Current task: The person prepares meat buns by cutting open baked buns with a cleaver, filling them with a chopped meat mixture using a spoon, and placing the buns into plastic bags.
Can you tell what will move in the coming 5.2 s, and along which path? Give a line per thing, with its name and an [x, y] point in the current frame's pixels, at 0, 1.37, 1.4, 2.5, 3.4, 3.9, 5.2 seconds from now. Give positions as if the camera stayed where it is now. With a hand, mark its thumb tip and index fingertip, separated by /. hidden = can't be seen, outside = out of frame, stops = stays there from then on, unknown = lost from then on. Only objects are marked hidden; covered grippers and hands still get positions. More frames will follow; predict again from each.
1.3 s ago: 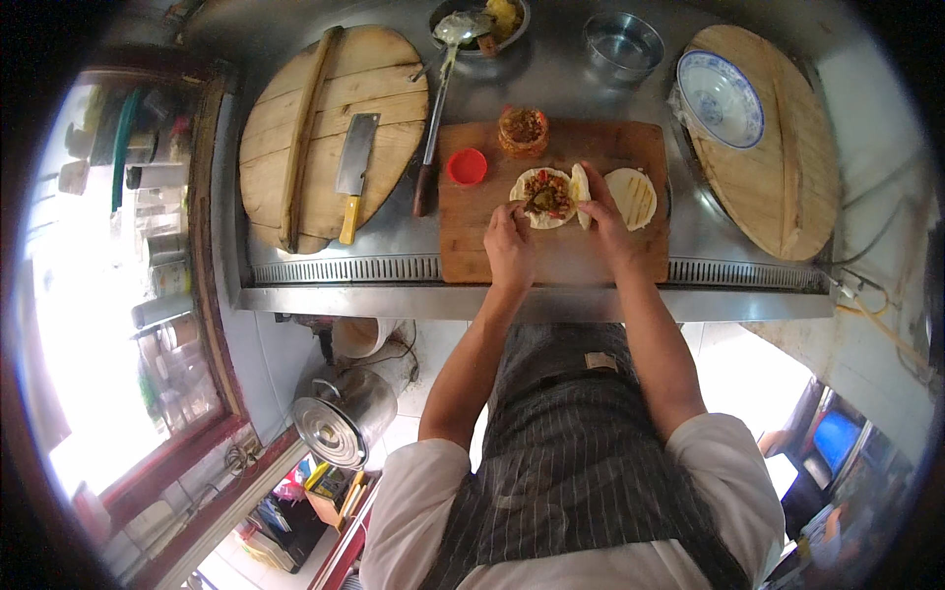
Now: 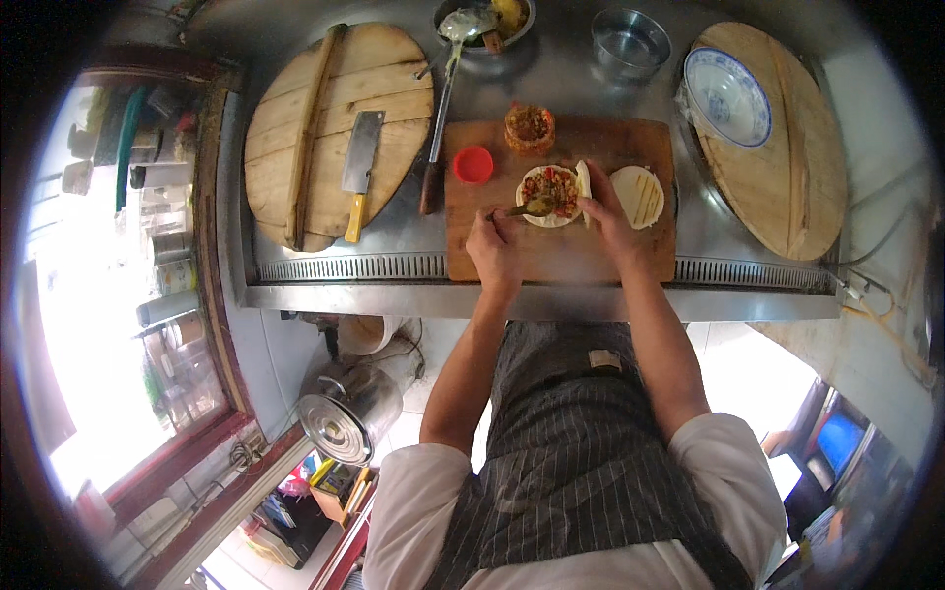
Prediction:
metal spoon: [520, 209] [516, 119] [516, 119] hidden [501, 119] [498, 113] [628, 186]
left hand: [500, 216]/[498, 212] [503, 149]/[505, 135] [513, 150]/[518, 133] [507, 121]/[508, 116] [479, 92]/[481, 103] [477, 86]/[479, 92] [621, 217]/[636, 201]
right hand: [583, 196]/[588, 161] [588, 202]/[619, 173] [596, 199]/[626, 171] [533, 143]/[543, 106] [534, 149]/[546, 107] [596, 204]/[620, 158] [665, 205]/[670, 171]

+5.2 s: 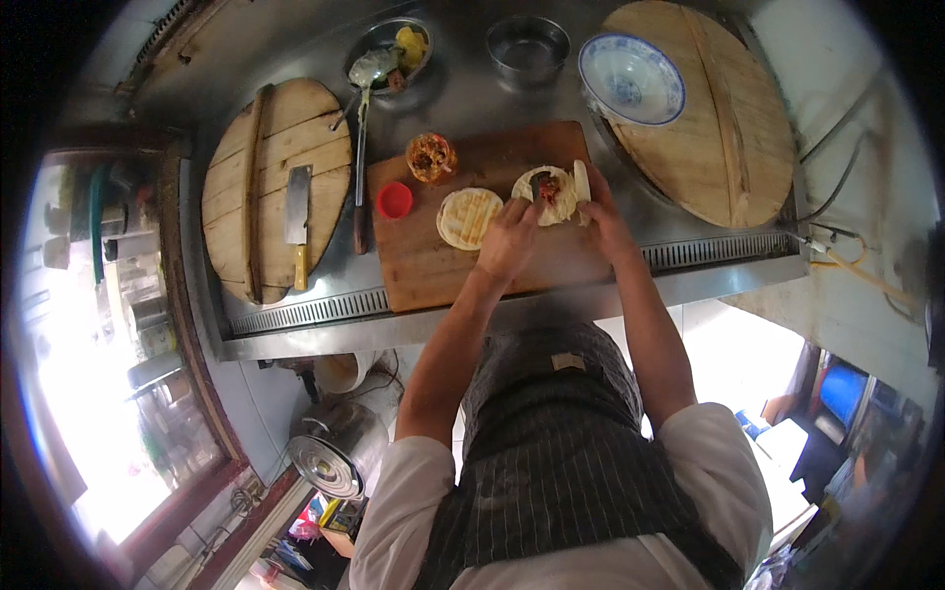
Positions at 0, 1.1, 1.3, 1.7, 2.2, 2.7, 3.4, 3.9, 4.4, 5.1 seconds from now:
metal spoon: [537, 193] [408, 171] [406, 162] [391, 162] [381, 158] [516, 186] [520, 206] [522, 194] [512, 209] [394, 168]
left hand: [536, 224]/[547, 206] [396, 181]/[406, 165] [390, 165]/[399, 162] [368, 161]/[380, 163] [355, 157]/[367, 160] [491, 191]/[495, 184] [490, 209]/[498, 208] [495, 193]/[504, 197] [484, 209]/[490, 214] [379, 181]/[382, 177]
right hand: [583, 203]/[586, 167] [439, 171]/[449, 135] [441, 169]/[447, 135] [437, 172]/[446, 135] [524, 211]/[541, 161] [581, 206]/[590, 162] [580, 207]/[585, 162] [578, 203]/[588, 161] [565, 195]/[578, 162] [500, 204]/[536, 161]

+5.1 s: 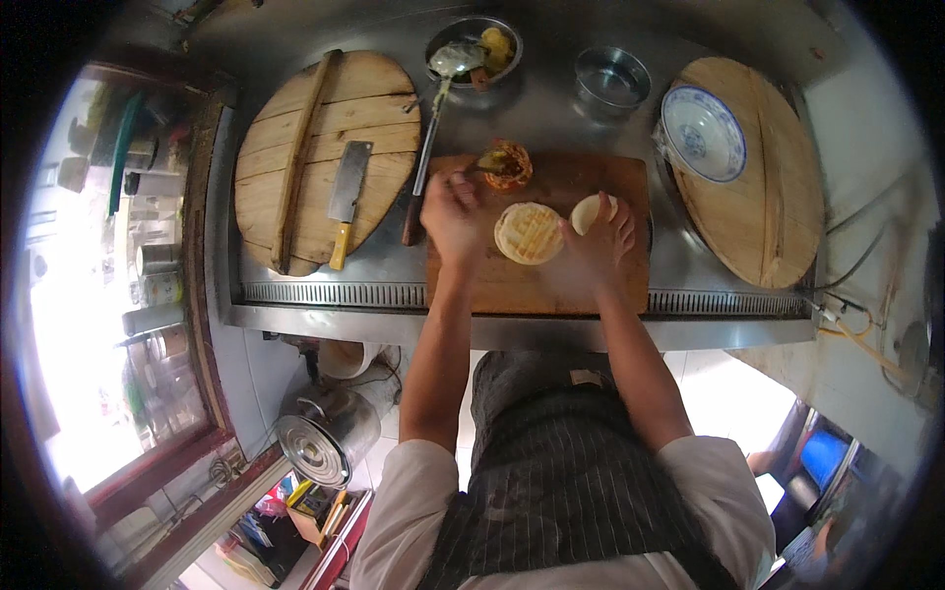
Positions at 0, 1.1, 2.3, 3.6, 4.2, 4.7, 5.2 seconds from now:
metal spoon: [478, 167] [625, 285] hidden hidden hidden hidden hidden
jar of chili sauce: [506, 165] [654, 283] outside hidden hidden hidden hidden
left hand: [461, 176]/[462, 173] [527, 299]/[529, 290] [682, 555]/[695, 553] [667, 566]/[674, 563] [739, 544]/[737, 546] [756, 542]/[752, 542] [773, 544]/[775, 542]
right hand: [560, 225]/[602, 191] [618, 298]/[679, 272] outside outside [648, 581]/[652, 573] [657, 547]/[657, 543] [763, 523]/[757, 524]

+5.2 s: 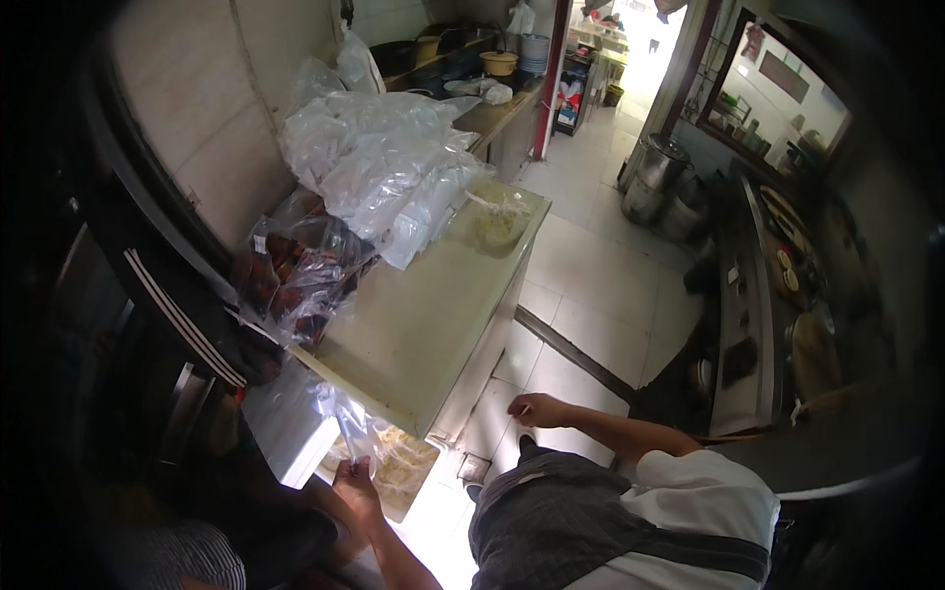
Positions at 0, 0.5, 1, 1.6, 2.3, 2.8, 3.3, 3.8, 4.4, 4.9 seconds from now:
clear plastic bag: [356, 435] [483, 480] [516, 444] [665, 306] [751, 249] [781, 248] [794, 273] [792, 291] [791, 310] [800, 288]
clear plastic bag: hidden hidden [360, 425] [585, 317] [724, 224] [770, 228] [780, 245] [767, 254] [773, 279] [792, 253]
left hand: [367, 461]/[365, 468] [452, 488]/[439, 474] [371, 446]/[364, 459] [632, 329]/[631, 321] [743, 229]/[737, 234] [786, 244]/[781, 244] [789, 251]/[787, 250] [785, 280]/[781, 281] [785, 288]/[777, 287] [803, 276]/[801, 275]
right hand: [515, 420]/[510, 412] [494, 458]/[491, 454] [523, 426]/[526, 423] [678, 283]/[668, 296] [756, 235]/[754, 240] [779, 245]/[779, 248] [806, 279]/[806, 279] [798, 293]/[802, 297] [801, 311]/[798, 311] [806, 281]/[805, 289]

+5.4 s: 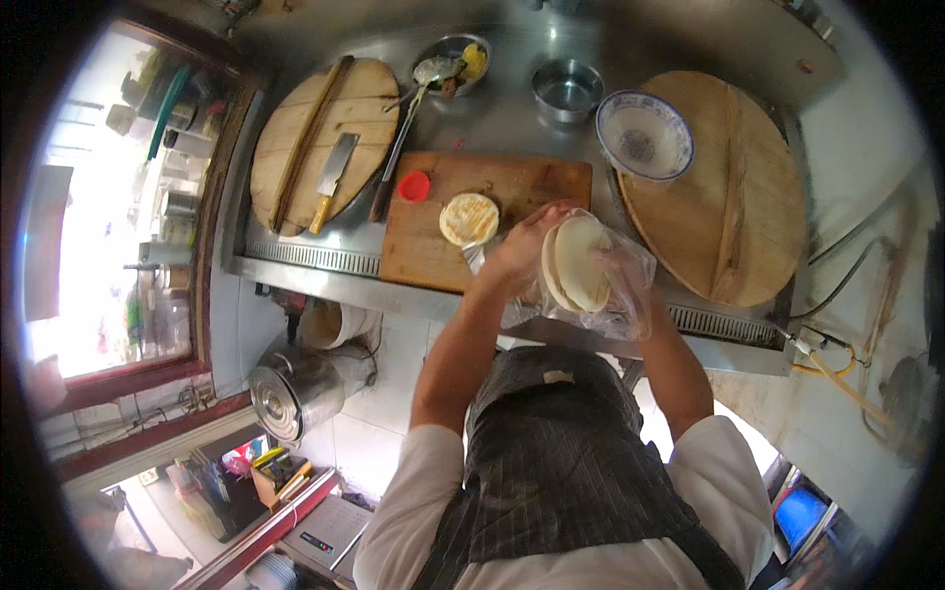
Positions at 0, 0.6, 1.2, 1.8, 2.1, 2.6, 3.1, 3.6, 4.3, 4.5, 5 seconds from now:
round baked bun: [577, 263] [555, 259] [515, 223] [449, 321] [426, 352] [446, 337] [424, 354] [457, 403] [381, 281] [349, 251] [439, 317]
clear plastic bag: [602, 277] [540, 246] [493, 218] [449, 279] [424, 316] [434, 311] [403, 324] [432, 370] [374, 260] [341, 260] [437, 309]
clear plastic bag: [508, 292] [495, 306] stops
left hand: [562, 226]/[573, 216] [462, 264]/[458, 249] [437, 297]/[427, 289] [428, 318]/[408, 280] [405, 340]/[371, 304] [418, 325]/[398, 294] [423, 345]/[406, 307] [445, 376]/[446, 343] [354, 256]/[341, 234] [337, 275]/[335, 263] [423, 338]/[416, 312]
right hand: [587, 249]/[573, 228] [575, 239]/[551, 235] [535, 212]/[518, 203] [479, 278]/[444, 284] [424, 336]/[406, 305] [431, 334]/[419, 302] [427, 317]/[405, 285] [409, 346]/[377, 324] [441, 357]/[430, 334] [408, 284]/[379, 288] [436, 304]/[426, 298]

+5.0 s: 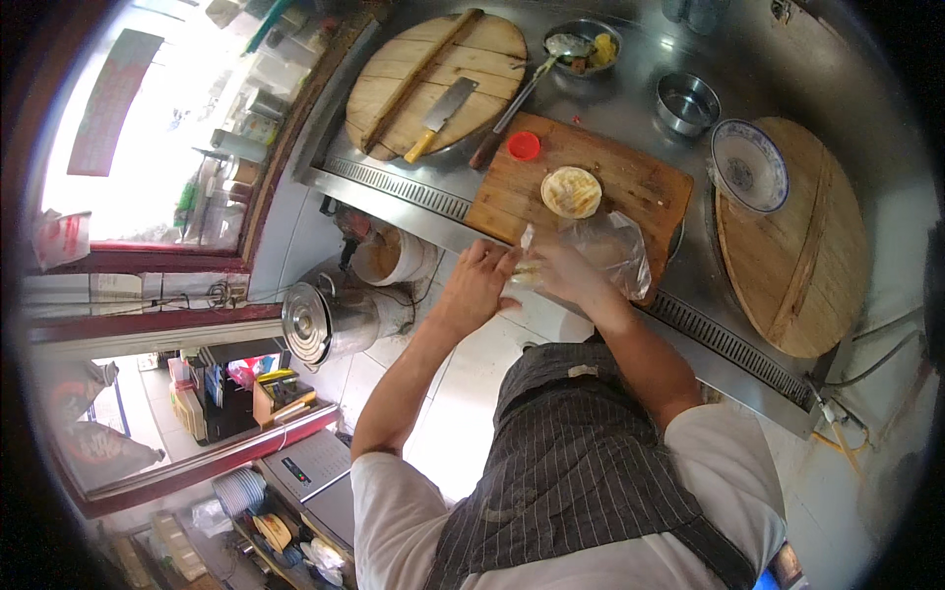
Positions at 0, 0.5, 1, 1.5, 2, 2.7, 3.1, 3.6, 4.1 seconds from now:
round baked bun: [529, 270] [507, 224] stops
clear plastic bag: [529, 263] [505, 224] stops
clear plastic bag: [611, 254] [603, 252] [599, 244] [603, 241] [621, 228] [606, 230] [597, 204] [657, 221] [686, 249]
left hand: [510, 285]/[512, 256] [502, 227]/[480, 223] [568, 228]/[571, 213] [544, 203]/[545, 203] [586, 211]/[582, 221] [580, 211]/[578, 211] [561, 190]/[553, 195] [623, 250]/[625, 234] [566, 190]/[536, 181]
right hand: [527, 258]/[517, 251] [624, 255]/[639, 245] [624, 217]/[620, 208] [631, 218]/[623, 202] [647, 219]/[638, 202] [613, 224]/[612, 217] [657, 225]/[657, 219] [649, 227]/[646, 210] [694, 212]/[687, 200]

